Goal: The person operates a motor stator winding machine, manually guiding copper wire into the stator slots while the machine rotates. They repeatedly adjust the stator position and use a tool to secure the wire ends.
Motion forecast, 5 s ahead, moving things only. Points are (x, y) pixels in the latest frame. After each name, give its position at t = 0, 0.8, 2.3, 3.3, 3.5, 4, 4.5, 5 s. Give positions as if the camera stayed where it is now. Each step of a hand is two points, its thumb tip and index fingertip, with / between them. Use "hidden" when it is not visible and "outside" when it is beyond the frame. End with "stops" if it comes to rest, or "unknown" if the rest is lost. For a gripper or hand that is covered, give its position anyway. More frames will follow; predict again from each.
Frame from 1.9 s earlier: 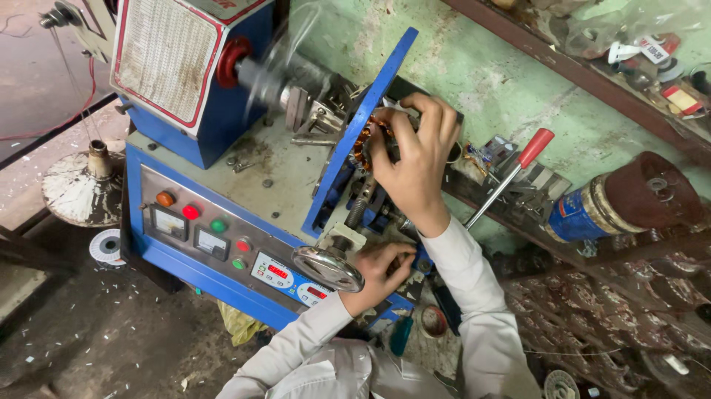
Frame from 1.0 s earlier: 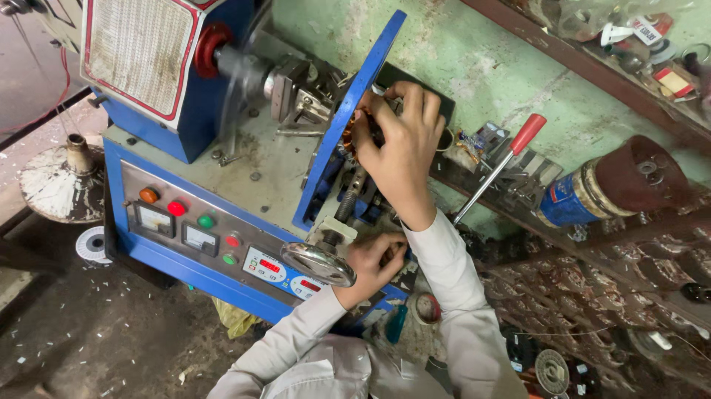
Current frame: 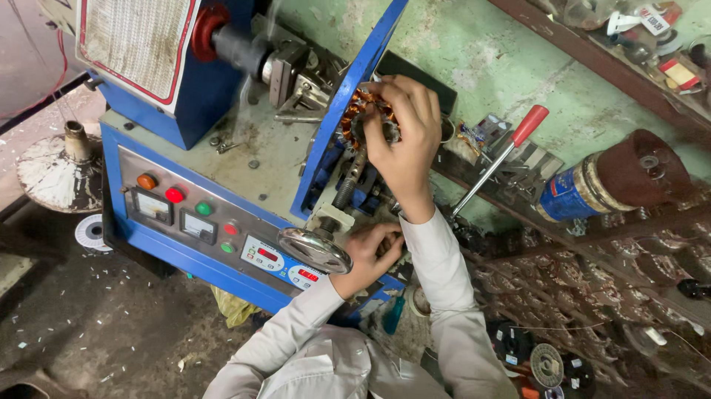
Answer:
copper-wound motor stator: (369, 117) (375, 125) (371, 120) (383, 125) stops
left hand: (401, 243)/(400, 230) (401, 244)/(401, 233) (403, 257)/(397, 242) (391, 260)/(384, 253) (393, 256)/(385, 249) (391, 255)/(383, 251) (390, 255)/(380, 250) (387, 264)/(385, 255)
right hand: (371, 107)/(373, 88) (390, 124)/(405, 92) (398, 123)/(404, 112) (373, 245)/(374, 240) (375, 247)/(377, 242) (372, 248)/(374, 242) (372, 252)/(372, 245) (372, 261)/(372, 245)

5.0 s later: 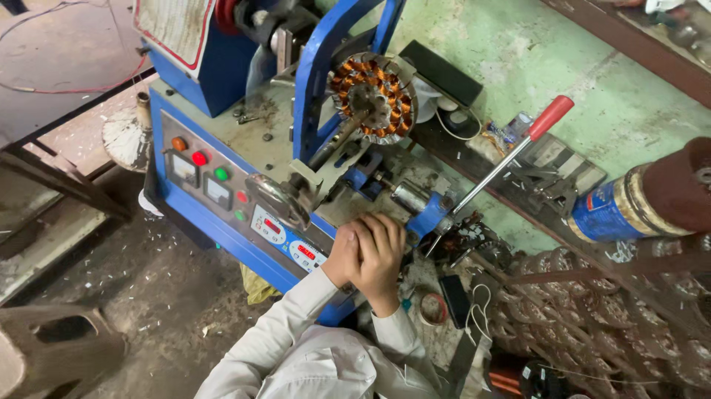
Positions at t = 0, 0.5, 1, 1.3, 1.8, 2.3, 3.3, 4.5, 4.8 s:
left hand: (380, 246)/(380, 238) (372, 247)/(377, 243) (372, 248)/(370, 244) (363, 244)/(369, 238) (365, 241)/(373, 236) (375, 243)/(382, 237) stops

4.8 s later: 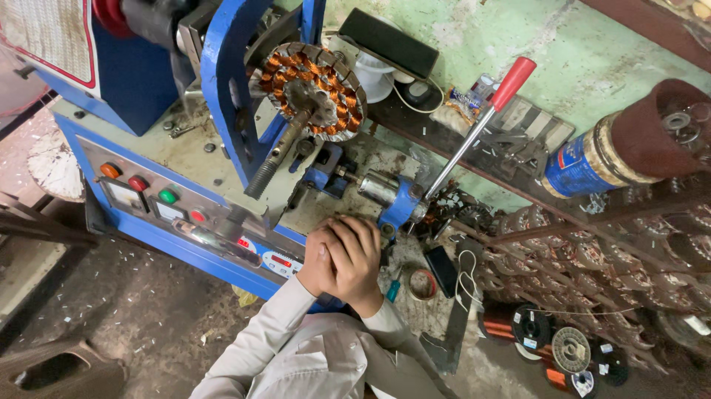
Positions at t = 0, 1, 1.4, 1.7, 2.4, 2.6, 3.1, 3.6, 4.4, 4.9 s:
copper-wound motor stator: (311, 92) (311, 92) (311, 92) (311, 92) (311, 92) (311, 92) (317, 87) (316, 99) (334, 103) (326, 103)
red-handled metal lever: (479, 129) (479, 129) (479, 129) (479, 129) (479, 129) (479, 129) (488, 116) (484, 185) (441, 294) (449, 283)
bent metal winding arm: (167, 27) (167, 27) (167, 27) (164, 42) (160, 29) (167, 35) stops
left hand: (346, 244)/(353, 242) (350, 251)/(355, 242) (285, 376)/(289, 364) (159, 137)/(179, 120) (162, 154)/(168, 142) (263, 265)/(261, 262) (265, 108)/(286, 71) (266, 113)/(285, 81) (270, 103)/(283, 80) (263, 101)/(275, 80)
right hand: (322, 247)/(325, 231) (326, 251)/(329, 234) (344, 253)/(342, 242) (319, 244)/(328, 240) (337, 250)/(339, 244) (484, 162)/(485, 158) (564, 13)/(535, 46) (610, 81)/(548, 124) (463, 389)/(439, 359) (509, 368)/(461, 328)

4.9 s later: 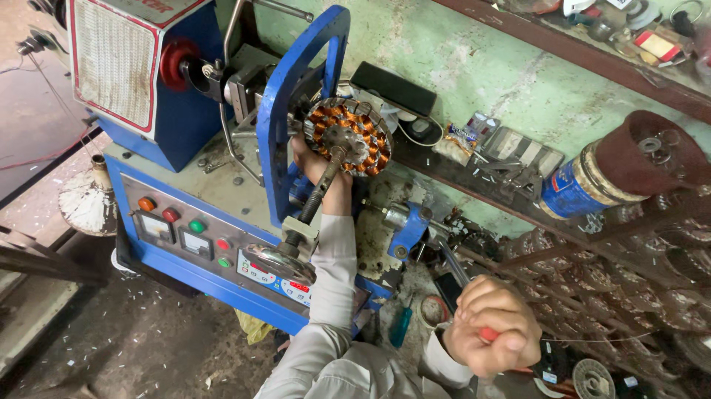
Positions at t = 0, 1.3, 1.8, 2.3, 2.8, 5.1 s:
red-handled metal lever: (464, 283) (494, 201) (486, 174) (464, 174) (474, 154) (474, 154)
left hand: (293, 135)/(302, 118) (295, 131)/(307, 108) (297, 136)/(310, 114) (299, 138)/(308, 119) (299, 136)/(311, 112) (374, 255)/(386, 243)
right hand: (525, 343)/(479, 318) (568, 141)/(537, 170) (560, 86)/(538, 116) (520, 72)/(513, 97) (323, 122)/(305, 114) (336, 116)/(325, 114)

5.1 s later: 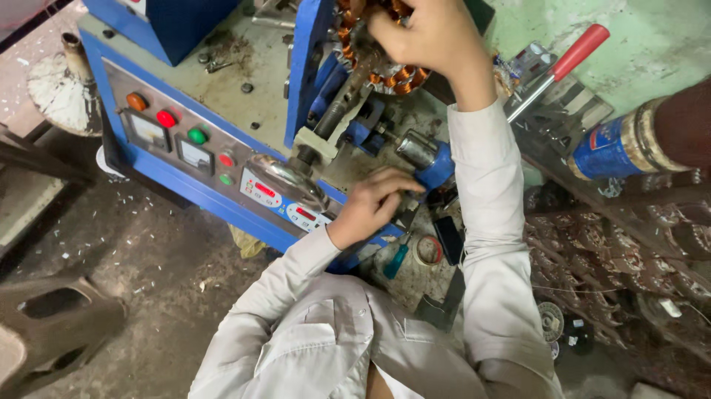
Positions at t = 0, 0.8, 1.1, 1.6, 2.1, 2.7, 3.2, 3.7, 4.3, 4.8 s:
left hand: (396, 198)/(414, 188) (407, 206)/(406, 191) (407, 205)/(404, 191) (407, 206)/(403, 187) (404, 203)/(404, 189) (403, 203)/(400, 183) (401, 206)/(400, 193) (402, 204)/(399, 190) (404, 203)/(402, 188) (405, 203)/(403, 182)
right hand: (388, 18)/(375, 13) (403, 132)/(422, 108) (393, 133)/(430, 98) (386, 140)/(427, 96) (393, 147)/(425, 94) (384, 162)/(382, 144) (388, 165)/(382, 149) (387, 166)/(381, 150) (386, 163)/(383, 151) (381, 159)/(420, 109)

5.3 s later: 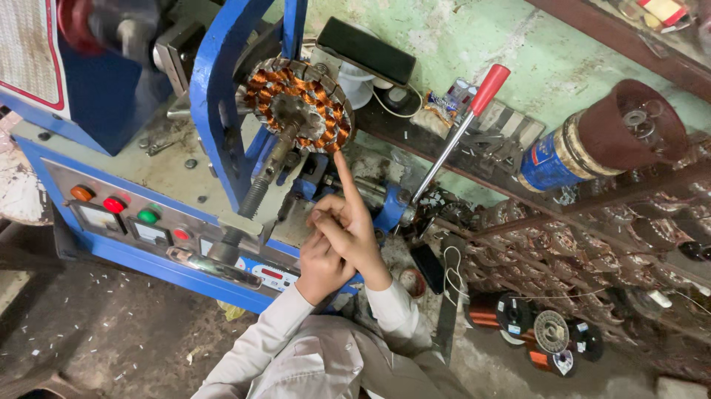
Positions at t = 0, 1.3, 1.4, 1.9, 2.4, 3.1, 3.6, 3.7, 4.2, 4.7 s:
right hand: (317, 215)/(342, 156) (318, 215)/(340, 160) (319, 215)/(336, 162) (324, 213)/(331, 168) (325, 214)/(331, 170) (326, 213)/(330, 170) (327, 213)/(329, 171) (327, 212)/(331, 170) (324, 213)/(343, 161) (312, 200)/(350, 145)

